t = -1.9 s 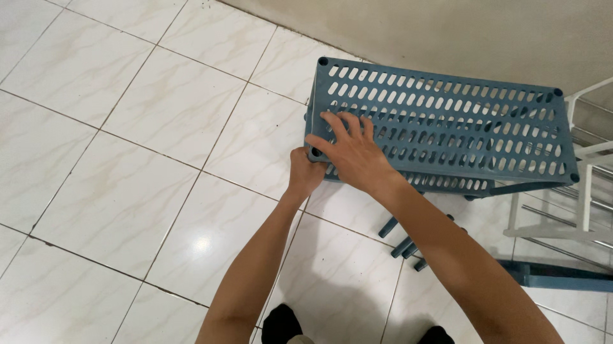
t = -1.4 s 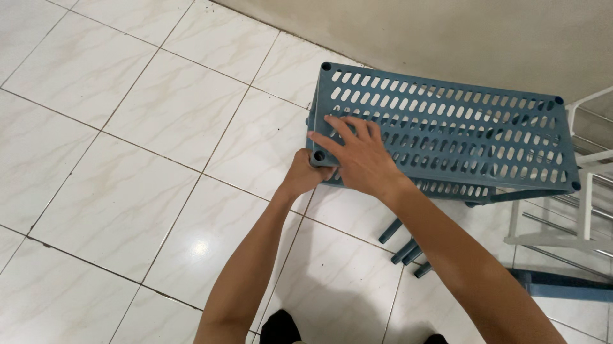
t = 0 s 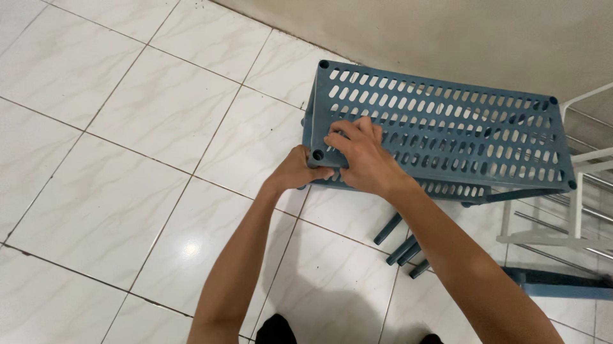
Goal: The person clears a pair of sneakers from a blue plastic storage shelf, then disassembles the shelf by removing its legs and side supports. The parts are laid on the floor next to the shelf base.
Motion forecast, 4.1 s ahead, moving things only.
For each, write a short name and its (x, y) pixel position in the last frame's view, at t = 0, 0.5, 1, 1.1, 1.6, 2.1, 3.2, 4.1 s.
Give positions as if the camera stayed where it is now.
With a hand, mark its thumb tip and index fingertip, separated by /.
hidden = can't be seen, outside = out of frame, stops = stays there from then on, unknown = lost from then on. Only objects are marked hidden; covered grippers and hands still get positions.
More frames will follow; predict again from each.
blue plastic storage shelf: (439, 128) (437, 124) (438, 127) (438, 126) (442, 126) (444, 125) (443, 130) (450, 140)
left hand: (330, 172)/(324, 172) (325, 163)/(326, 164) (333, 169)/(323, 168) (331, 169)/(326, 172) (326, 164)/(328, 163) (324, 164)/(323, 169) (323, 172)/(320, 177) (315, 206)/(316, 188)
right hand: (344, 171)/(327, 146) (348, 170)/(329, 149) (344, 170)/(328, 144) (343, 171)/(328, 145) (348, 171)/(329, 147) (346, 169)/(328, 143) (352, 177)/(333, 154) (348, 173)/(341, 166)

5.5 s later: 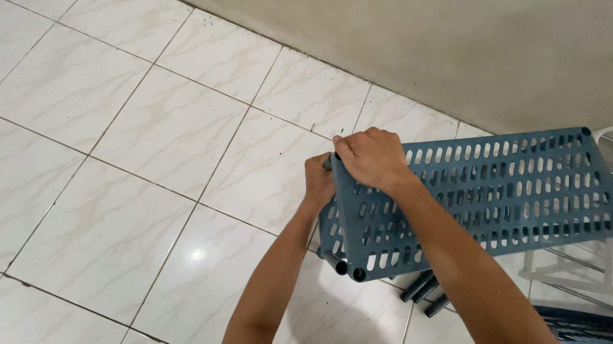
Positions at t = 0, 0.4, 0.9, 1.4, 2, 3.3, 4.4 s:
blue plastic storage shelf: (471, 199) (477, 204) (487, 202) (495, 218) (476, 204) (366, 162) (364, 187)
left hand: (341, 159)/(336, 172) (338, 164)/(332, 175) (327, 183)/(327, 179) (432, 230)/(429, 209) (472, 249)/(494, 230) (411, 224)/(437, 196) (473, 270)/(482, 238)
right hand: (338, 136)/(350, 161) (347, 133)/(355, 155) (354, 143)/(356, 136) (463, 222)/(464, 198) (548, 264)/(553, 215) (504, 229)/(513, 203) (479, 218)/(484, 193)

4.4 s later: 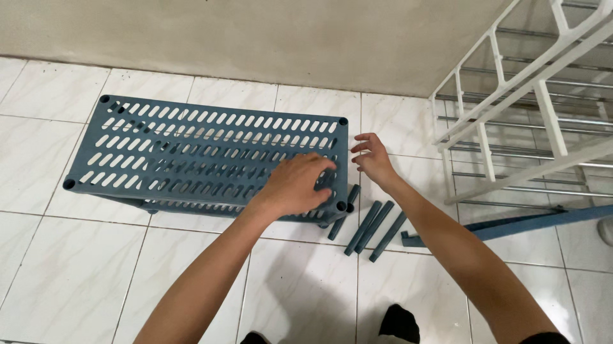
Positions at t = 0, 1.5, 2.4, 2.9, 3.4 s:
blue plastic storage shelf: (213, 156) (210, 165) (210, 169) (204, 172) (203, 167)
left hand: (324, 195)/(330, 169) (344, 158)/(341, 127) (345, 154)/(340, 132) (344, 160)/(337, 135) (343, 159)/(338, 135)
right hand: (359, 159)/(358, 138) (331, 150)/(329, 141) (334, 145)/(324, 143) (328, 161)/(320, 149) (330, 153)/(328, 142)

